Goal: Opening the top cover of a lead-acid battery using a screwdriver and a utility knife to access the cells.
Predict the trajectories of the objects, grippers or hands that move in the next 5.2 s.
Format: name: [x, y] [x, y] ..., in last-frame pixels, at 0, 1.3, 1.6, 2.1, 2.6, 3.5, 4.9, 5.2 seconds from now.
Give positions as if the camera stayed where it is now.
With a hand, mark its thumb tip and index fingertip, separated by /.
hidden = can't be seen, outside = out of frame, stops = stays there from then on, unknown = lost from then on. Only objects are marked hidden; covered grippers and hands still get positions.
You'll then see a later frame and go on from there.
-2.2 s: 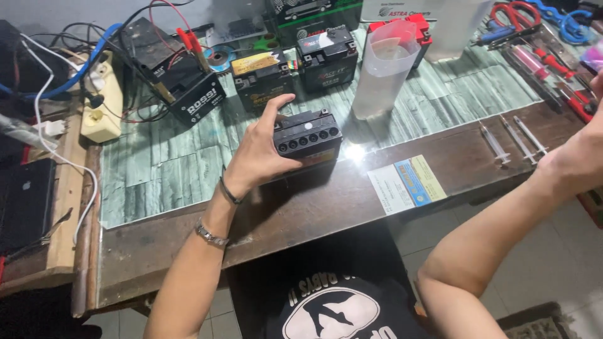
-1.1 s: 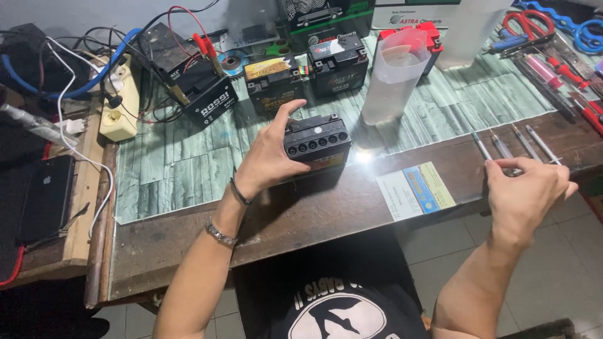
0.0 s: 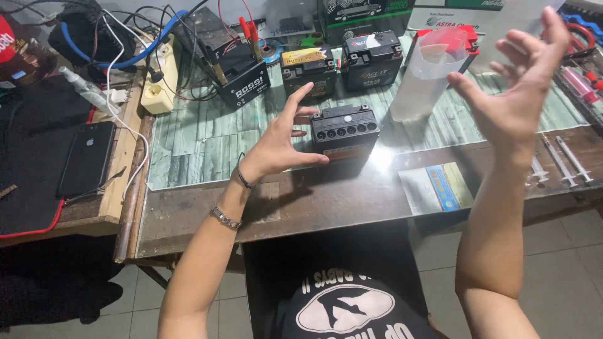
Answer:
black battery with six open cells: [345, 135] [345, 135] [345, 135] [345, 135] [330, 138] [345, 138] [519, 80] [501, 84]
left hand: [329, 161]/[309, 85] [320, 159]/[289, 79] [324, 174]/[305, 98] [326, 174]/[309, 103] [320, 175]/[299, 104] [317, 174]/[312, 118] [324, 158]/[314, 141] [323, 161]/[313, 135]
right hand: [443, 73]/[542, 13] [367, 155]/[405, 74] [354, 167]/[371, 74] [350, 161]/[318, 80] [336, 166]/[301, 92] [352, 166]/[328, 96] [512, 115]/[526, 39] [491, 115]/[504, 49]

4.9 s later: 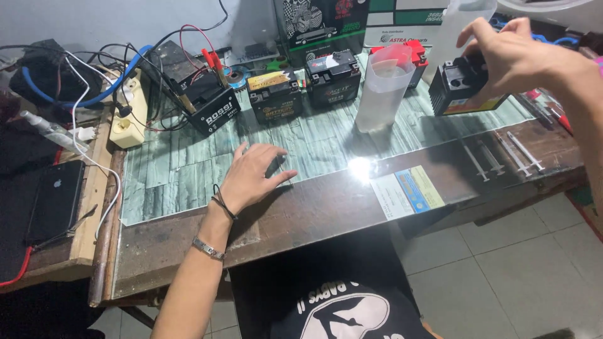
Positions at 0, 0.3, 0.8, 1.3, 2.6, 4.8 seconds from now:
black battery with six open cells: [464, 85] [450, 89] [438, 91] stops
red-topped battery: [403, 58] [403, 58] [403, 58] [403, 58] [386, 56] [346, 58]
left hand: [296, 172]/[287, 157] [297, 176]/[285, 151] [297, 180]/[284, 145] [298, 179]/[284, 144] [293, 165]/[284, 149] [282, 172]/[284, 171]
right hand: [462, 116]/[464, 49] [445, 118]/[448, 59] [443, 113]/[436, 62] [444, 116]/[436, 63] [420, 66]/[386, 25] [367, 102]/[345, 19]

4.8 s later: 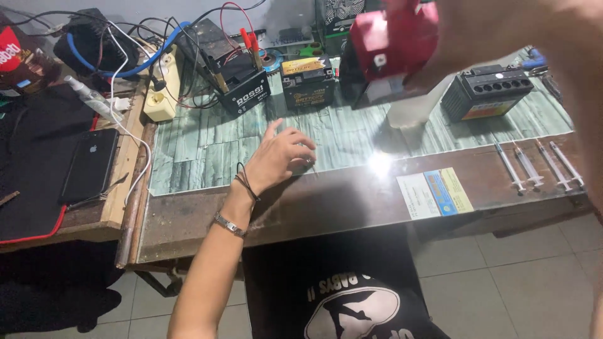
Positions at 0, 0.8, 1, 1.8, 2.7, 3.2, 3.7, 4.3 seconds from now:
red-topped battery: [391, 52] [346, 140] [341, 143] [342, 145] [321, 147] [323, 146] [321, 148] [317, 147]
wooden toothpick: [313, 169] [91, 182] [35, 185] hidden [42, 198] stops
left hand: [305, 163]/[308, 163] [141, 165]/[144, 165] [26, 209]/[35, 201] [26, 183]/[19, 178] [313, 175]/[298, 115] [315, 174]/[299, 118] stops
right hand: [407, 100]/[395, 10] [352, 163]/[344, 111] [346, 167]/[337, 116] [359, 165]/[331, 112] [347, 164]/[325, 71] [362, 165]/[336, 102] [334, 152]/[333, 145] [323, 150]/[338, 154]

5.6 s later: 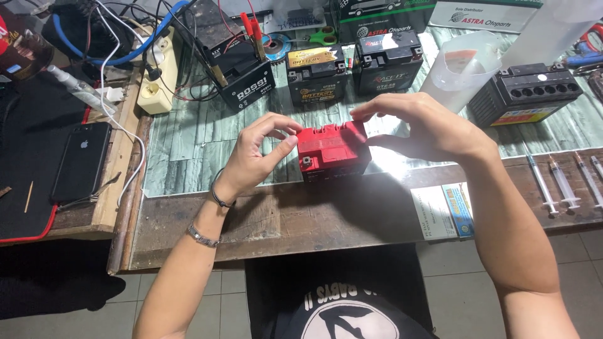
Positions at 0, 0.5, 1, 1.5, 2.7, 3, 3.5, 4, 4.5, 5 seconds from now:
left hand: [296, 139]/[301, 131] [298, 148]/[303, 143] [302, 149]/[303, 142] [303, 149]/[305, 141] [300, 150]/[306, 144] [302, 149]/[306, 143] [303, 151]/[306, 145] [310, 149]/[308, 143] [311, 150]/[306, 131] [302, 148]/[309, 132]
right hand: [369, 146]/[354, 115] [370, 142]/[358, 133] [372, 122]/[363, 120] [368, 126]/[359, 128] [365, 132]/[354, 131] [363, 134]/[352, 131] [364, 133]/[354, 128] [363, 130]/[351, 128] stops

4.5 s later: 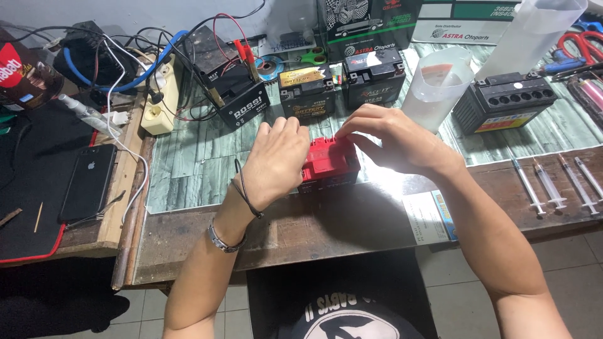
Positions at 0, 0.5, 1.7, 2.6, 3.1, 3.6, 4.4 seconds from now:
left hand: [304, 163]/[298, 145] [295, 160]/[301, 145] [308, 166]/[306, 149] [317, 200]/[308, 149] [329, 191]/[307, 149] [328, 190]/[306, 150] [328, 188]/[304, 134]
right hand: [350, 138]/[339, 140] [351, 138]/[341, 140] [351, 137]/[342, 140] [350, 189]/[330, 132] [343, 188]/[329, 141] [344, 192]/[332, 140] outside

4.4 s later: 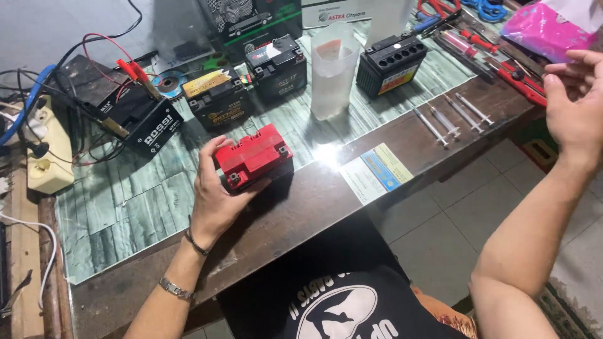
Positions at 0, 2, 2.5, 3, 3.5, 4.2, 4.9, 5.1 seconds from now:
red utility knife: [520, 82] [453, 20] [329, 40] [287, 82] [292, 86] [297, 83] stops
left hand: [267, 184]/[225, 138] [263, 179]/[233, 161] [262, 181]/[226, 153] [263, 182]/[227, 150] [262, 178]/[228, 147] [264, 177]/[228, 145] stops
right hand: [552, 76]/[568, 56] [480, 61]/[483, 66] [318, 50]/[317, 37] [283, 83]/[287, 75] [271, 108]/[276, 86] [273, 105]/[276, 79] stops

